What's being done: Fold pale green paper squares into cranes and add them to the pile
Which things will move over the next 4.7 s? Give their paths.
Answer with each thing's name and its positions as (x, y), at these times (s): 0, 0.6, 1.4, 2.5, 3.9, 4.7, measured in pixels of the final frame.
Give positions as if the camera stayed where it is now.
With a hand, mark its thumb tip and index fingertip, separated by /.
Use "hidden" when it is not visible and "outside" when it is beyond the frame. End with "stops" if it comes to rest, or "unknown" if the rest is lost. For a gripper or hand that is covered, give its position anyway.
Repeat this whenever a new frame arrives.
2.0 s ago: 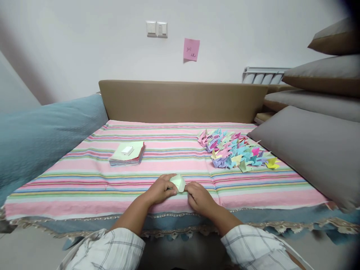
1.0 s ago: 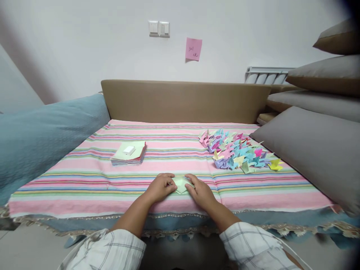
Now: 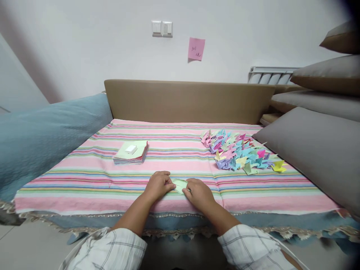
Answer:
left hand: (175, 186)/(171, 187) (174, 186)/(169, 185) (163, 185)/(169, 182) (170, 207)/(178, 191) (178, 206)/(188, 189) (178, 205)/(188, 189)
right hand: (185, 189)/(186, 192) (185, 189)/(185, 190) (185, 189)/(185, 192) (185, 189)/(186, 193) (193, 185)/(192, 188) (193, 190)/(196, 188)

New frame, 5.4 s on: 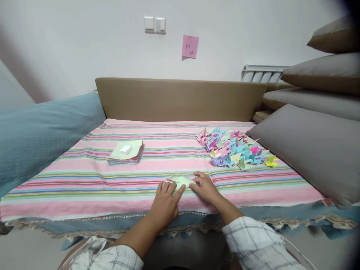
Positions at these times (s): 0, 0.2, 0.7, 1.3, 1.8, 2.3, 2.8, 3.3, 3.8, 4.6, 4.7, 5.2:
left hand: (175, 205)/(185, 186) (175, 206)/(185, 186) (175, 206)/(185, 187) (175, 206)/(185, 187) (175, 205)/(185, 187) (182, 205)/(180, 189) (182, 197)/(182, 186) (172, 184)/(180, 185) (178, 182)/(177, 184) stops
right hand: (190, 184)/(192, 188) (188, 185)/(191, 187) (187, 185)/(190, 187) (189, 184)/(192, 187) (195, 183)/(192, 179) (194, 190)/(185, 184) (195, 185)/(190, 181) (188, 187)/(185, 181) (186, 181)/(186, 182) (189, 176)/(189, 179) stops

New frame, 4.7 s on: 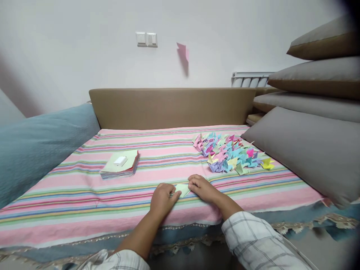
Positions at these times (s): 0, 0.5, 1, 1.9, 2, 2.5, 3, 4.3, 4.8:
left hand: (179, 193)/(174, 198) (179, 195)/(175, 197) (180, 195)/(183, 188) (180, 195)/(184, 192) (180, 195)/(184, 192) (179, 195)/(183, 193) (183, 200)/(184, 194) stops
right hand: (189, 186)/(189, 190) (190, 188)/(191, 189) (190, 189)/(191, 189) (193, 202)/(182, 194) (193, 197)/(185, 190) (196, 191)/(193, 188) (196, 192)/(195, 190) (199, 195)/(192, 192) (196, 201)/(184, 193)

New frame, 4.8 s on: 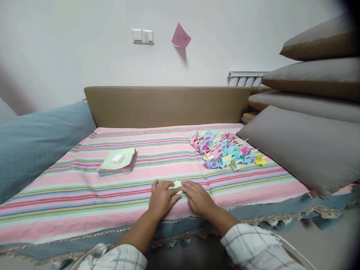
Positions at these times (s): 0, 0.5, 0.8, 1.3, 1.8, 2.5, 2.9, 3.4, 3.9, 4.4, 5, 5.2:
left hand: (179, 196)/(180, 190) (169, 188)/(166, 191) (168, 189)/(165, 192) (168, 190)/(167, 194) (164, 190)/(164, 189) (164, 192)/(165, 191) (162, 190)/(163, 190) (170, 211)/(179, 194) (171, 214)/(178, 195) stops
right hand: (191, 196)/(181, 188) (185, 197)/(178, 193) (180, 195)/(178, 194) (179, 190)/(180, 193) (178, 193)/(175, 187) (179, 192)/(175, 187) (179, 192)/(175, 187) (179, 192)/(175, 186) (179, 193)/(176, 185) (185, 188)/(181, 179) (185, 197)/(178, 186) (180, 211)/(175, 190)

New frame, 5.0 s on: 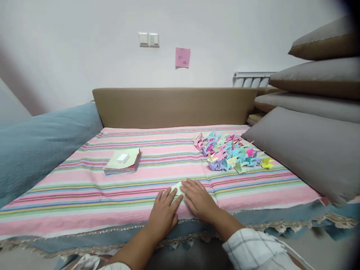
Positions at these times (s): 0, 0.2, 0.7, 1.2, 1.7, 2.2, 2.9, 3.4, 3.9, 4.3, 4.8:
left hand: (175, 214)/(183, 196) (175, 215)/(184, 196) (172, 215)/(172, 194) (180, 215)/(184, 195) (178, 214)/(184, 196) (177, 214)/(183, 196) (177, 215)/(182, 195) (172, 209)/(175, 192) (172, 215)/(181, 195) (171, 214)/(181, 195) (171, 210)/(172, 193)
right hand: (189, 198)/(181, 187) (183, 212)/(178, 191) (184, 212)/(179, 192) (184, 212)/(179, 191) (191, 209)/(186, 192) (191, 197)/(189, 187) (179, 201)/(178, 184) (181, 194)/(178, 180) (194, 191)/(188, 183) (198, 196)/(197, 189) (182, 207)/(179, 191)

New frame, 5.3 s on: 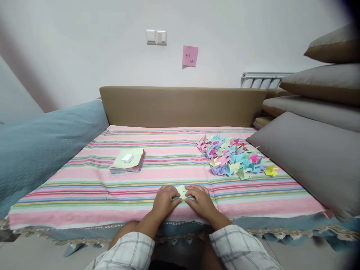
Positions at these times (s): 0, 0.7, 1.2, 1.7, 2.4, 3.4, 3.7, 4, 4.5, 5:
left hand: (181, 200)/(181, 197) (181, 195)/(180, 197) (181, 194)/(178, 197) (179, 194)/(180, 193) (176, 196)/(182, 195) (177, 195)/(185, 189) (177, 198)/(181, 190) (179, 195)/(179, 196) (178, 194)/(178, 196) (175, 194)/(178, 192)
right hand: (187, 199)/(186, 197) (187, 195)/(187, 198) (186, 195)/(189, 197) (188, 194)/(189, 193) (190, 197)/(185, 193) (187, 198)/(184, 194) (186, 196)/(185, 195) (186, 194)/(185, 196) stops

